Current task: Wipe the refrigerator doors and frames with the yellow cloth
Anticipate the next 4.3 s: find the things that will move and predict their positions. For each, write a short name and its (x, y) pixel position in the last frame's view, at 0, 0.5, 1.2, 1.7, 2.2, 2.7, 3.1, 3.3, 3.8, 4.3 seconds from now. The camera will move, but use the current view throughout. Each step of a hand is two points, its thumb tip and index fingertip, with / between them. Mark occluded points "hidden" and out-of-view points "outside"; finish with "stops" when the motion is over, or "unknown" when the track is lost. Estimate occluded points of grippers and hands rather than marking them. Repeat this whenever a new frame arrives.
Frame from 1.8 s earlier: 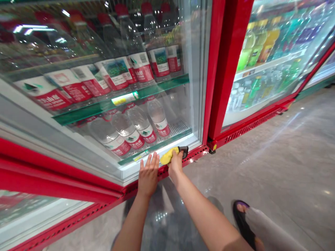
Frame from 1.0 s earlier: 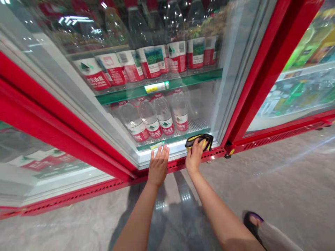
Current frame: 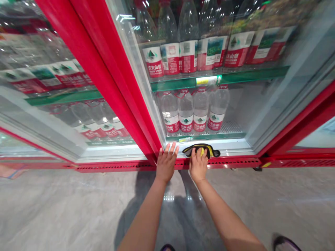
yellow and black cloth: (202, 151) (185, 148) (162, 140) (157, 124) (172, 158) (173, 153) (183, 144) (180, 154) (191, 147) (216, 144)
left hand: (171, 159)/(178, 147) (161, 165)/(167, 151) (152, 171)/(157, 155) (144, 173)/(148, 156) (149, 171)/(151, 155) (149, 171)/(150, 156) (153, 168)/(157, 153) (158, 167)/(163, 152) (169, 160)/(174, 147) (186, 157)/(196, 145)
right hand: (194, 160)/(193, 150) (178, 159)/(170, 151) (160, 152)/(147, 152) (153, 139)/(140, 135) (171, 169)/(162, 169) (171, 163)/(160, 160) (183, 155)/(172, 150) (179, 166)/(168, 163) (191, 159)/(180, 154) (214, 154)/(206, 146)

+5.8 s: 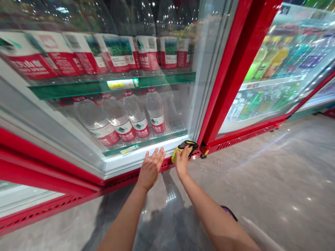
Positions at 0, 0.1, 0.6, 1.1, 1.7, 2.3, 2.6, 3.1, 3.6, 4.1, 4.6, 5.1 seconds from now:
yellow and black cloth: (184, 150) (186, 144) (200, 132) (188, 137) (160, 142) (132, 150) (123, 146) (108, 167) (110, 172) (34, 146) outside hidden
left hand: (157, 164)/(167, 153) (157, 164)/(167, 152) (154, 162)/(163, 150) (143, 167)/(151, 154) (121, 178)/(128, 163) (98, 192)/(107, 172) (75, 205)/(83, 182) (52, 221)/(57, 195) (51, 221)/(57, 194) (16, 232)/outside unknown
right hand: (179, 150)/(189, 142) (178, 147)/(188, 138) (190, 135)/(201, 126) (179, 146)/(180, 134) (149, 155)/(149, 143) (124, 167)/(113, 155) (114, 164)/(105, 151) (105, 184)/(89, 178) (113, 185)/(95, 188) (44, 178)/(15, 179) outside unknown

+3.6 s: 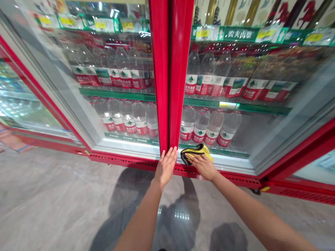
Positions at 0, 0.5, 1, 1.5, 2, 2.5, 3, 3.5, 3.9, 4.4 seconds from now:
yellow and black cloth: (196, 153) (191, 122) (200, 98) (217, 54) (225, 22) outside outside outside (189, 47) (186, 117)
left hand: (170, 164)/(179, 151) (167, 160)/(173, 144) (169, 157)/(187, 132) (168, 131)/(191, 100) (162, 103)/(182, 63) (161, 85)/(181, 32) (154, 71)/(172, 12) (159, 81)/(172, 33) (164, 121)/(175, 88) (167, 148)/(172, 128)
right hand: (196, 162)/(185, 159) (187, 139)/(177, 134) (196, 119)/(184, 111) (203, 81)/(190, 69) (202, 58)/(194, 33) (212, 29)/outside outside outside (179, 73)/(166, 56) (183, 131)/(170, 125)

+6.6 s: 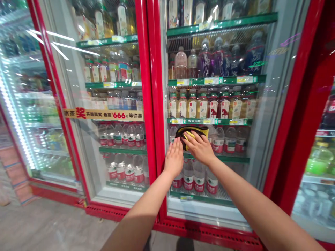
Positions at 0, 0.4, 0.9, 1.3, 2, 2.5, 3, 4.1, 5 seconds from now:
yellow and black cloth: (192, 135) (203, 147) (214, 150) (230, 157) (252, 149) (260, 156) (276, 148) (253, 111) (213, 111)
left hand: (181, 155)/(181, 141) (187, 169)/(192, 154) (197, 166)/(202, 151) (209, 170)/(217, 156) (230, 166)/(238, 151) (240, 173)/(247, 159) (253, 164)/(263, 152) (219, 136)/(222, 119) (181, 142)/(181, 125)
right hand: (189, 148)/(182, 140) (204, 159)/(194, 153) (210, 162)/(202, 154) (222, 167)/(217, 157) (245, 160)/(239, 148) (254, 166)/(247, 154) (271, 158)/(278, 142) (238, 125)/(238, 109) (203, 126)/(200, 111)

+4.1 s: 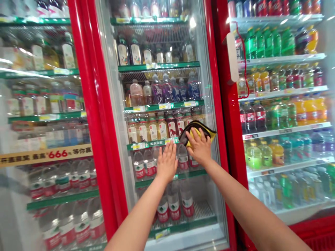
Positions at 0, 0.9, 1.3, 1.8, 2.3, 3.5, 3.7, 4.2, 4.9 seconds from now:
yellow and black cloth: (197, 133) (166, 138) (156, 146) (131, 144) (123, 141) (128, 141) (126, 120) (134, 122) (145, 122)
left hand: (177, 160)/(175, 144) (141, 174)/(138, 156) (127, 183)/(126, 163) (115, 192)/(114, 170) (110, 197)/(110, 176) (115, 187)/(114, 169) (114, 178)/(110, 163) (114, 157)/(103, 140) (120, 141)/(127, 120)
right hand: (190, 147)/(187, 133) (159, 154)/(155, 140) (150, 159)/(143, 149) (125, 157)/(118, 146) (118, 155)/(108, 147) (119, 154)/(111, 144) (120, 134)/(115, 123) (127, 135)/(122, 124) (141, 133)/(132, 125)

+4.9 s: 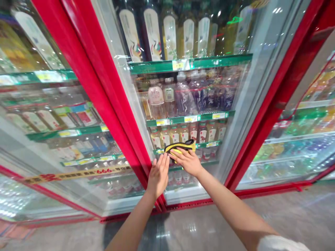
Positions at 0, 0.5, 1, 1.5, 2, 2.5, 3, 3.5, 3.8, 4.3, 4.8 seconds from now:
yellow and black cloth: (180, 149) (215, 137) (234, 136) (250, 126) (247, 121) (232, 120) (219, 119) (200, 121) (186, 139) (167, 143) (158, 152)
left hand: (163, 172)/(169, 157) (194, 164)/(200, 145) (216, 155)/(225, 141) (218, 152)/(227, 137) (210, 145)/(218, 131) (196, 145)/(204, 130) (180, 150)/(184, 133) (157, 156)/(166, 138) (145, 162)/(153, 143) (128, 171)/(139, 150) (125, 172)/(134, 152)
right hand: (179, 163)/(170, 156) (212, 149)/(204, 139) (229, 148)/(223, 137) (242, 137)/(244, 122) (238, 132)/(234, 120) (222, 134)/(219, 119) (213, 134)/(205, 121) (194, 136)/(185, 124) (184, 152)/(171, 143) (164, 154)/(151, 145) (155, 163)/(143, 156)

